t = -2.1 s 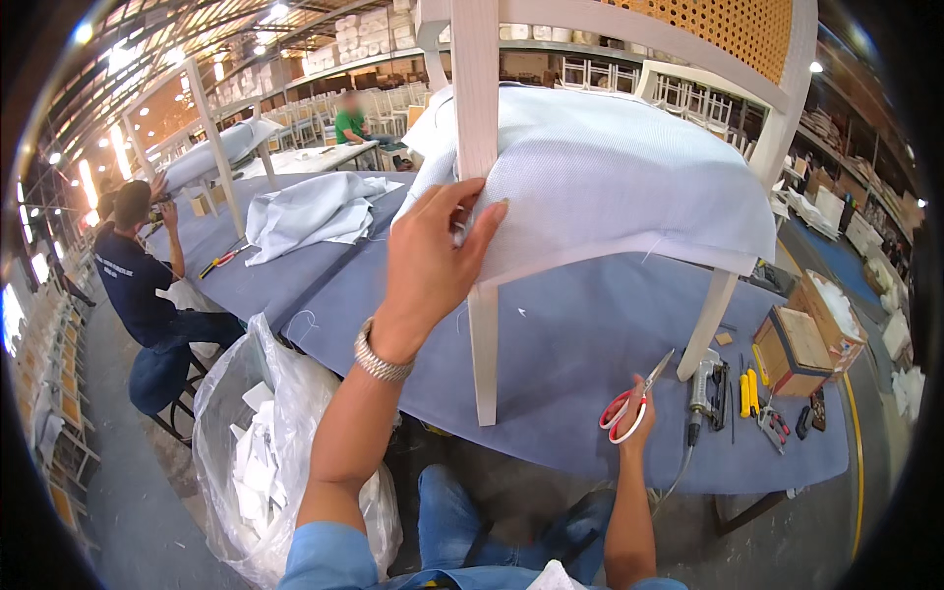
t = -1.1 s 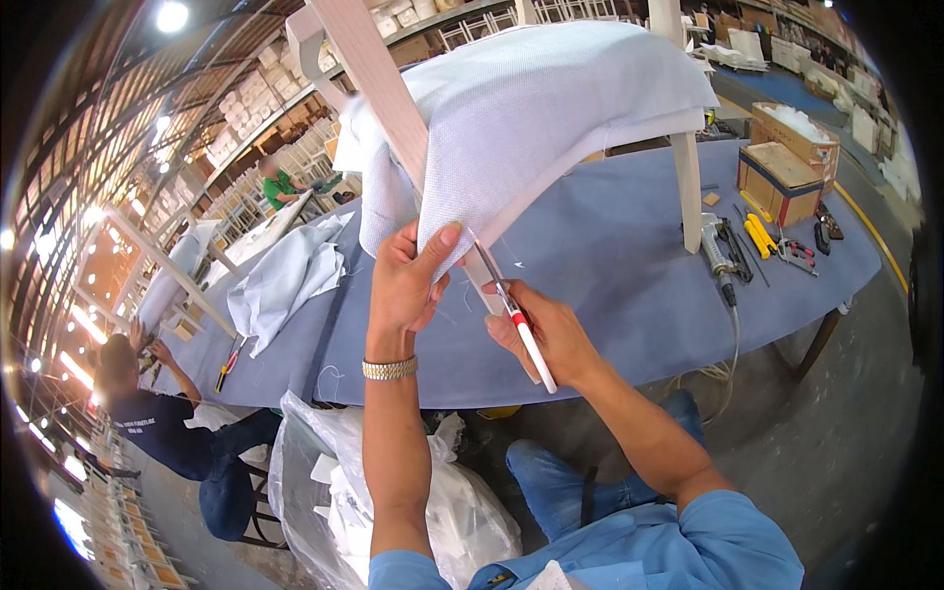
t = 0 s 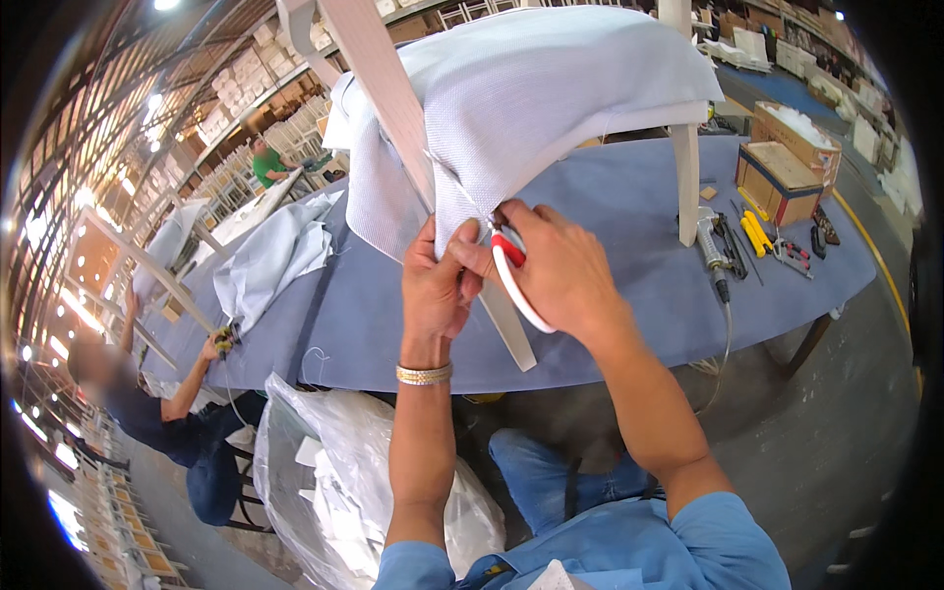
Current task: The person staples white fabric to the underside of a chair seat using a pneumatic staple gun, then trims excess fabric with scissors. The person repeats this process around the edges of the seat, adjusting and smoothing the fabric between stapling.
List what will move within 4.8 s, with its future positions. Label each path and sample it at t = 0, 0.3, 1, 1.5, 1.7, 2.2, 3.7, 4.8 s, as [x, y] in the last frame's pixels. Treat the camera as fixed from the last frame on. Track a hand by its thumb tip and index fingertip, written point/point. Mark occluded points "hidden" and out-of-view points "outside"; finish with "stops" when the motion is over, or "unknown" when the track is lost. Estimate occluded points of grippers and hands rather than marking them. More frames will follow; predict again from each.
red and white scissors: [503, 245] [532, 232] [584, 176] [685, 241] [776, 277] [775, 278] hidden hidden
white seat cover fabric: [531, 103] [528, 101] [549, 75] [495, 103] [495, 103] [495, 103] [492, 108] [516, 96]
small white fabric scrap: hidden hidden [524, 198] [575, 317] [472, 465] hidden hidden hidden
left hand: [465, 228]/[469, 213] [481, 227]/[437, 196] [557, 192]/[506, 160] [573, 333]/[568, 305] [476, 471]/[469, 459] [396, 392]/[362, 379] [343, 228]/[315, 213] [435, 163]/[412, 139]
right hand: [467, 255]/[511, 228] [483, 243]/[529, 218] [528, 196]/[581, 160] [675, 291]/[661, 240] [763, 286]/[760, 267] [765, 240]/[772, 223] [371, 120]/[354, 113] [361, 140]/[354, 106]

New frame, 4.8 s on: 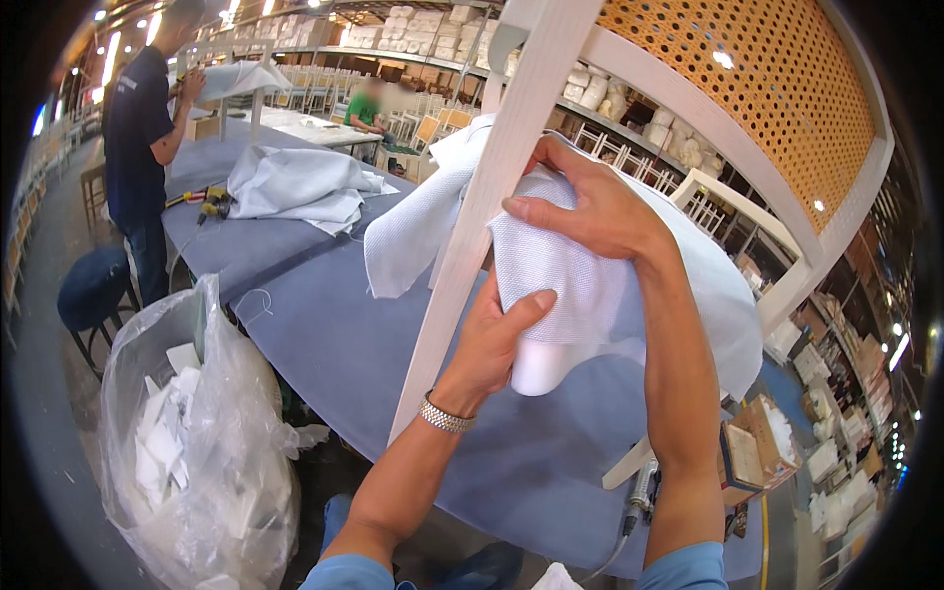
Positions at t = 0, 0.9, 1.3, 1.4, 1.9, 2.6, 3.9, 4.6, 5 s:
white seat cover fabric: [619, 273] [609, 271] [599, 273] [604, 274] [622, 252] [620, 274] [624, 279] [600, 280] [598, 271]
left hand: [547, 288]/[537, 242] [490, 227]/[476, 199] [506, 238]/[480, 218] [514, 249]/[485, 229] [529, 254]/[509, 219] [495, 271]/[505, 294] [498, 282]/[477, 290] [464, 270]/[452, 279] [456, 272]/[444, 279]
right hand: [514, 208]/[527, 169] [507, 305]/[485, 266] [477, 317]/[483, 277] [489, 326]/[485, 283] [633, 365]/[619, 289] [449, 235]/[505, 144] [518, 140]/[526, 148] [517, 189]/[521, 155] [489, 191]/[504, 146]

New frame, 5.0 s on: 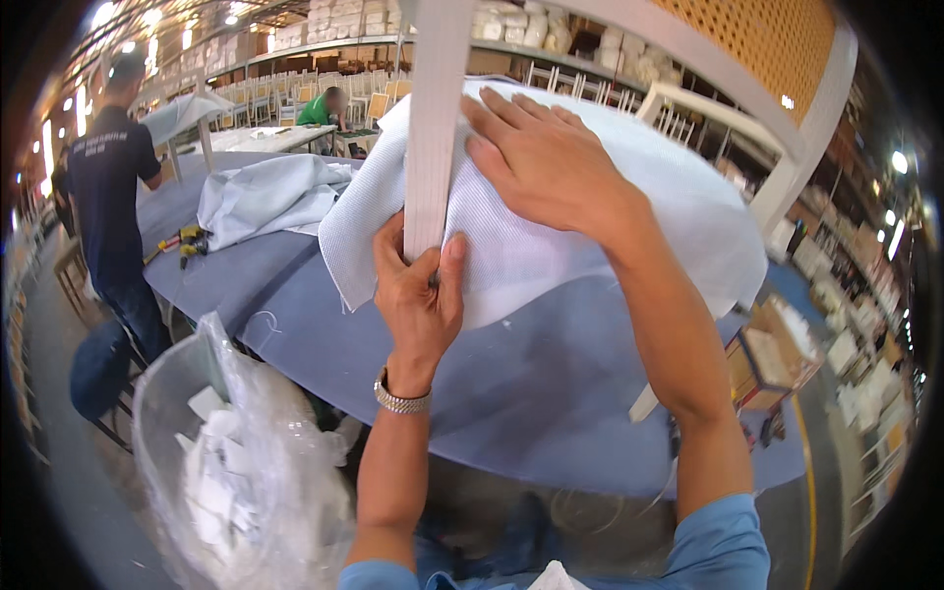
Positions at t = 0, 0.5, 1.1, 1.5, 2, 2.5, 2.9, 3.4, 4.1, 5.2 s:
pneumatic staple gun: [685, 412] [685, 412] [685, 412] [685, 412] [685, 412] [685, 412] [685, 412] [685, 412] [685, 412] [705, 411]
white seat cover fabric: [597, 206] [571, 221] [600, 213] [609, 220] [621, 232] [626, 219] [635, 206] [642, 205] [578, 226] [569, 193]
left hand: [462, 244]/[450, 253] [456, 264]/[433, 267] [507, 237]/[481, 227] [492, 254]/[507, 235] [467, 259]/[479, 233] [472, 258]/[468, 234] [470, 218]/[478, 206] [448, 204]/[455, 195] [442, 180]/[450, 178] [451, 203]/[457, 200]
right hand: [475, 153]/[478, 104] [433, 210]/[440, 120] [443, 206]/[452, 112] [446, 220]/[458, 116] [481, 234]/[464, 109] [479, 227]/[468, 111] [479, 226]/[473, 105] [471, 232]/[478, 131] [686, 449]/[663, 443] [713, 404]/[725, 402]

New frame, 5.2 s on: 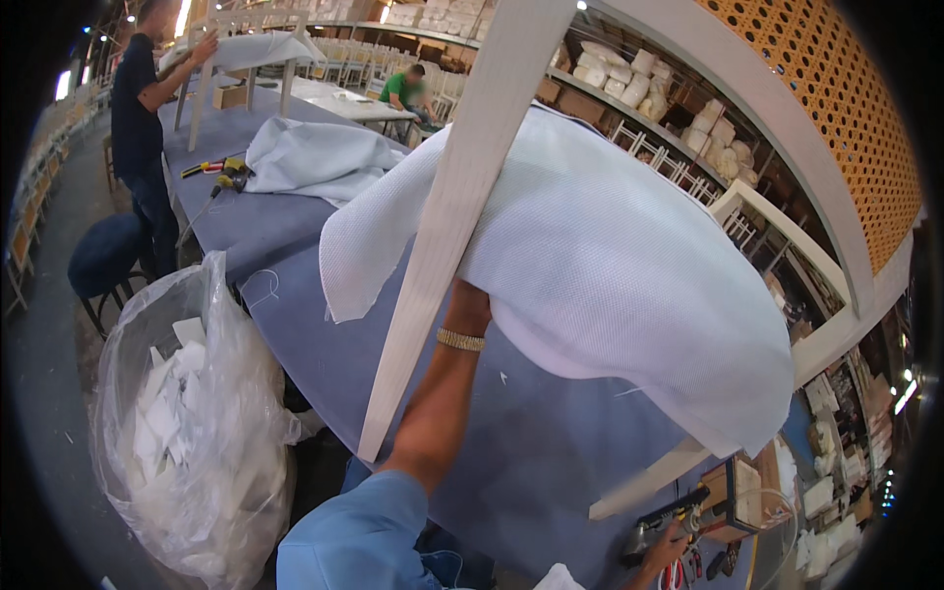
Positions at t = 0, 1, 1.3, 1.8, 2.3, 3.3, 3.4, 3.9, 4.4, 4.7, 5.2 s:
pneumatic staple gun: [664, 524] [515, 428] [512, 419] [518, 415] [526, 427] [643, 542] stops
white seat cover fabric: [612, 265] [621, 273] [616, 284] [615, 288] [602, 272] [686, 329] [686, 329] [691, 316] [698, 363] [689, 359] [684, 352]
left hand: [487, 236]/[494, 234] [481, 306]/[476, 309] [471, 360]/[465, 362] [473, 365]/[471, 365] [487, 285]/[505, 276] [613, 244]/[624, 206] [621, 242]/[632, 203] [681, 243]/[673, 205] [764, 341]/[768, 308] [757, 361]/[768, 315] [755, 373]/[772, 324]
right hand: [675, 520]/[687, 521] [491, 429]/[526, 411] [501, 440]/[535, 424] [508, 447]/[537, 432] [508, 455]/[535, 442] [640, 514]/[624, 507] [646, 507]/[630, 500] [748, 390]/[715, 377] [754, 405]/[726, 397] [728, 409]/[724, 395] [725, 387]/[736, 376]

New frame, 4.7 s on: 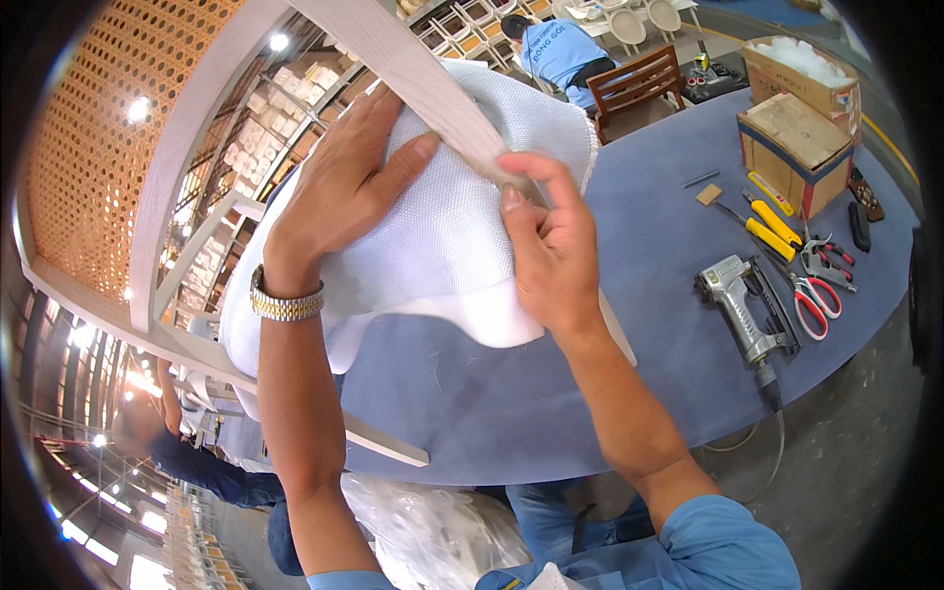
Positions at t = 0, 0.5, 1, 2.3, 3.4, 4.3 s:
white seat cover fabric: [413, 236] [383, 256] [385, 247] [370, 243] [393, 223] [421, 227]
left hand: [430, 144]/[408, 87] [449, 150]/[419, 84] [461, 177]/[424, 96] [423, 151]/[400, 104] [444, 163]/[401, 101] [436, 163]/[399, 111]
right hand: [508, 195]/[487, 194] [430, 222]/[457, 175] [449, 225]/[426, 182] [484, 209]/[469, 221] [504, 233]/[483, 229] [470, 235]/[461, 205]

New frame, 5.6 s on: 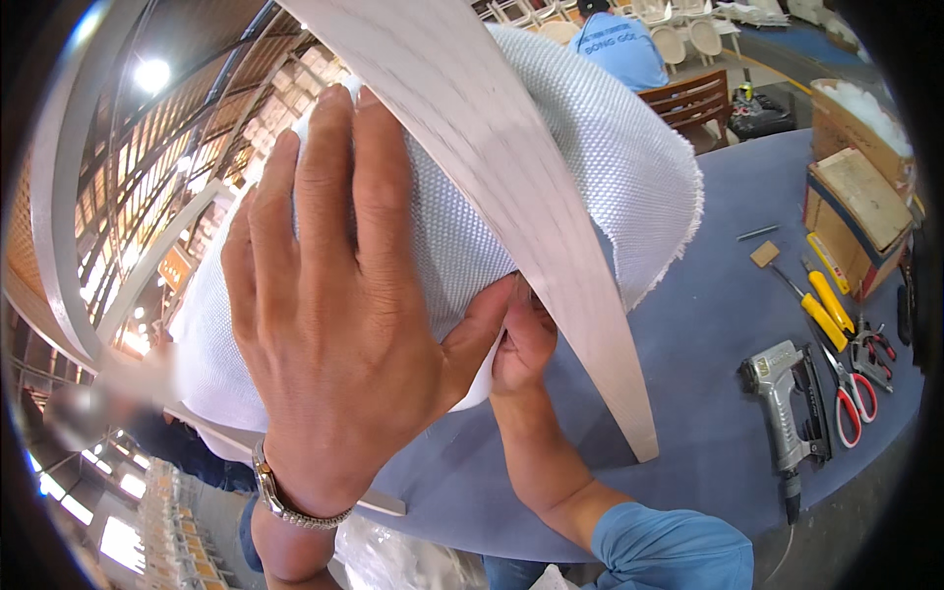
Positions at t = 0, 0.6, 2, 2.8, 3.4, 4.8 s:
pneumatic staple gun: [786, 407] [786, 407] [791, 359] [498, 460] [475, 444] [760, 384]
white seat cover fabric: [383, 258] [333, 266] [273, 326] [311, 305] [296, 328] [240, 367]
left hand: [472, 273]/[381, 98] [481, 266]/[372, 96] [494, 231]/[384, 68] [434, 253]/[366, 87] [393, 203]/[363, 104] [308, 431]/[231, 404]
right hand: [499, 310]/[506, 257] [484, 227]/[479, 197] [783, 377]/[799, 352] [525, 434]/[475, 410] [537, 375]/[499, 344] [764, 386]/[781, 349]

